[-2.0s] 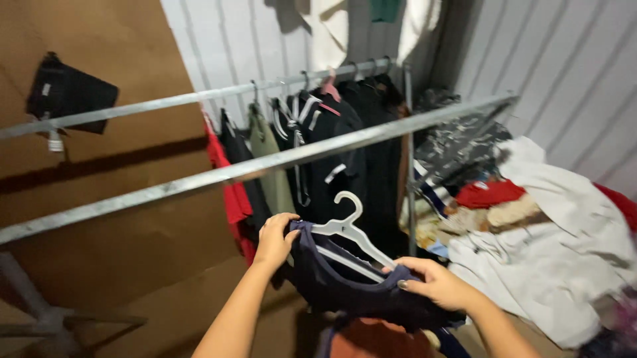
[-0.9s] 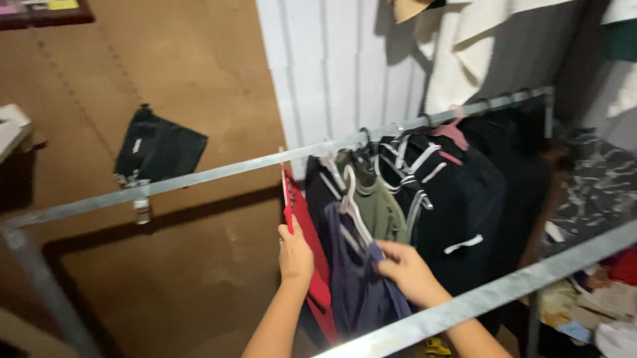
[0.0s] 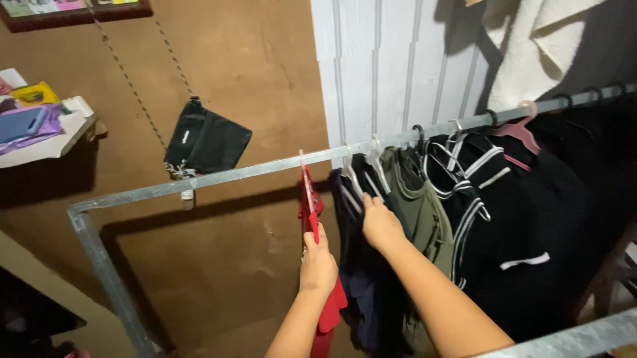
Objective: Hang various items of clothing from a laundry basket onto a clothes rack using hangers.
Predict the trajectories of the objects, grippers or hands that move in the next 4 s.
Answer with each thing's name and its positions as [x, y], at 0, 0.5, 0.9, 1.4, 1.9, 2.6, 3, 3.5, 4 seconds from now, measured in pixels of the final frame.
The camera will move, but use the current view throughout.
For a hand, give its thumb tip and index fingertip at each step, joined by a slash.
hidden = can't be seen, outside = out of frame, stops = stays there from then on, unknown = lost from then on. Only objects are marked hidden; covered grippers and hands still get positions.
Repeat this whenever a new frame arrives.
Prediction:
navy shirt on white hanger: [356, 261] [308, 307] stops
red shirt on pink hanger: [320, 264] [336, 272] [293, 319] stops
left hand: [324, 255]/[318, 225] [338, 255]/[334, 221] [443, 346]/[434, 323] outside outside outside outside outside outside
right hand: [373, 216]/[369, 193] [419, 289]/[422, 268] outside outside outside outside outside outside outside

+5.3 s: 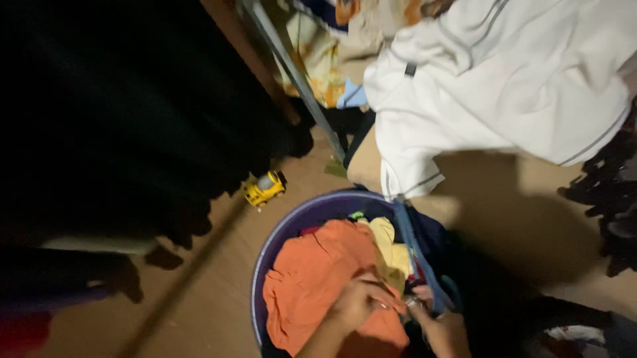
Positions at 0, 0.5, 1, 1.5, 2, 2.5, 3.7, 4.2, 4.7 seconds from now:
orange shirt: [317, 278] [317, 278] [313, 286] [308, 292] [307, 289] [363, 325] hidden outside hidden
blue plastic hanger: [426, 264] [385, 262] [365, 293] [345, 285] [313, 302] [349, 158] hidden outside hidden
left hand: [383, 307]/[391, 300] [349, 310]/[346, 307] [348, 327]/[345, 323] [352, 325]/[349, 309] [318, 323]/[317, 327] [287, 329]/[316, 310] unknown
right hand: [412, 300]/[418, 293] [387, 295]/[383, 292] [370, 329]/[376, 315] [358, 322]/[358, 301] [328, 346]/[333, 315] [391, 252]/[406, 254] unknown

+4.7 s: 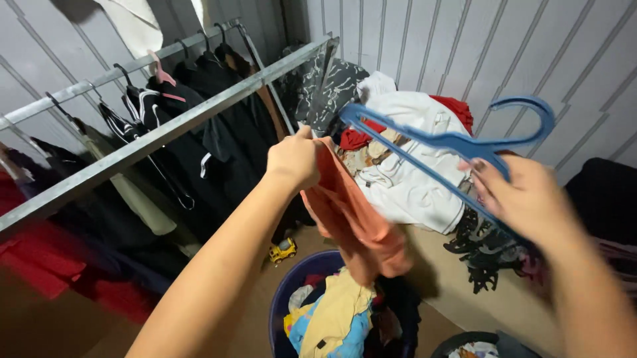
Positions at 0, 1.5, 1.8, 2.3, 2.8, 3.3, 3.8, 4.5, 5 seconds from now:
orange shirt: [353, 214] [352, 219] [368, 221] [376, 238] [389, 241] [388, 246] [366, 241] [259, 274] [125, 277]
blue plastic hanger: [460, 149] [411, 135] [390, 157] [393, 172] [395, 169] [381, 183] [355, 187] [235, 240] [106, 238]
left hand: [310, 169]/[323, 147] [346, 152]/[331, 151] [327, 170]/[321, 167] [328, 187]/[328, 184] [319, 181]/[326, 173] [323, 198]/[317, 194] [299, 215]/[297, 207] [193, 256]/[194, 247] [48, 241]/[38, 228]
right hand: [473, 168]/[458, 170] [417, 215]/[412, 209] [463, 198]/[456, 188] [459, 185]/[442, 176] [436, 187]/[431, 178] [437, 208]/[423, 182] [411, 201]/[411, 189] [302, 253]/[290, 252] [159, 252]/[155, 251]

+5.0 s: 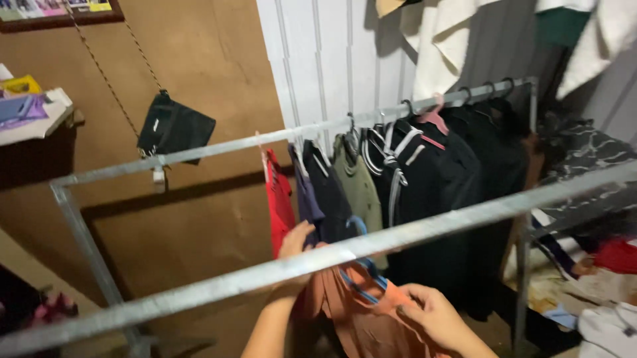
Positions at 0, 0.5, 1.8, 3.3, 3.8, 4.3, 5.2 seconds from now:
red shirt on pink hanger: [281, 207] [287, 231] [276, 293] stops
orange shirt: [363, 318] [325, 254] [347, 315] stops
blue plastic hanger: [363, 271] [305, 171] [285, 162] stops
left hand: [314, 244]/[313, 230] [279, 212]/[280, 189] [328, 232]/[331, 211] outside outside outside outside
right hand: [401, 311]/[394, 304] [313, 205]/[309, 192] [369, 241]/[377, 217] outside outside outside outside

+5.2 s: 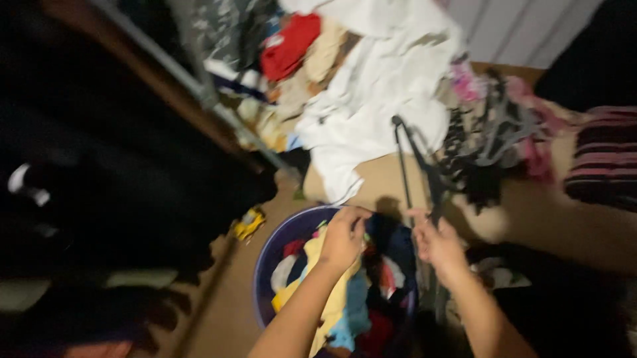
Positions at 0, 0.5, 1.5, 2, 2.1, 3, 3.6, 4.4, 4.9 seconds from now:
yellow shirt: [326, 288] [318, 277] [300, 293] [284, 285] [275, 284] [317, 282] outside hidden outside
black plastic hanger: [428, 194] [339, 263] [321, 242] [341, 202] [350, 170] [403, 151] [587, 158] [262, 209] hidden
left hand: [362, 221]/[368, 214] [319, 323]/[319, 319] [285, 308]/[284, 294] [238, 288]/[237, 272] [223, 282]/[228, 263] [240, 304]/[242, 286] [164, 323]/[188, 227] unknown
right hand: [423, 218]/[412, 214] [349, 294]/[341, 296] [322, 274]/[328, 258] [354, 247]/[350, 240] [359, 222]/[355, 213] [435, 199]/[431, 191] outside/[595, 255] [407, 310]/[381, 294] [382, 273]/[355, 250]

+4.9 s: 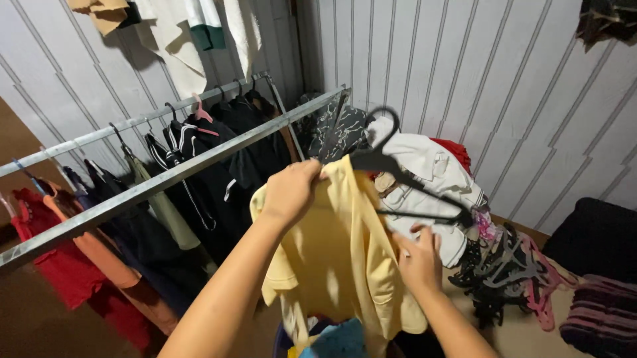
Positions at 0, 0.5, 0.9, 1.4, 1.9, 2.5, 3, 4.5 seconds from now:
yellow shirt: [333, 254] [323, 275] [358, 255] [362, 259] [359, 263] [298, 288] outside [54, 285]
black plastic hanger: [383, 167] [351, 208] [359, 192] [372, 214] [371, 203] [264, 262] [102, 303] outside
left hand: [320, 178]/[317, 179] [298, 206]/[294, 207] [309, 203]/[305, 202] [330, 221]/[319, 207] [299, 222]/[292, 205] [214, 277]/[218, 275] [53, 328]/[57, 317] outside
right hand: [399, 247]/[392, 233] [433, 240]/[433, 240] [389, 191]/[388, 192] [381, 222]/[384, 223] [386, 212]/[388, 216] [299, 271]/[293, 266] [154, 310]/[137, 310] [13, 239]/[11, 229]

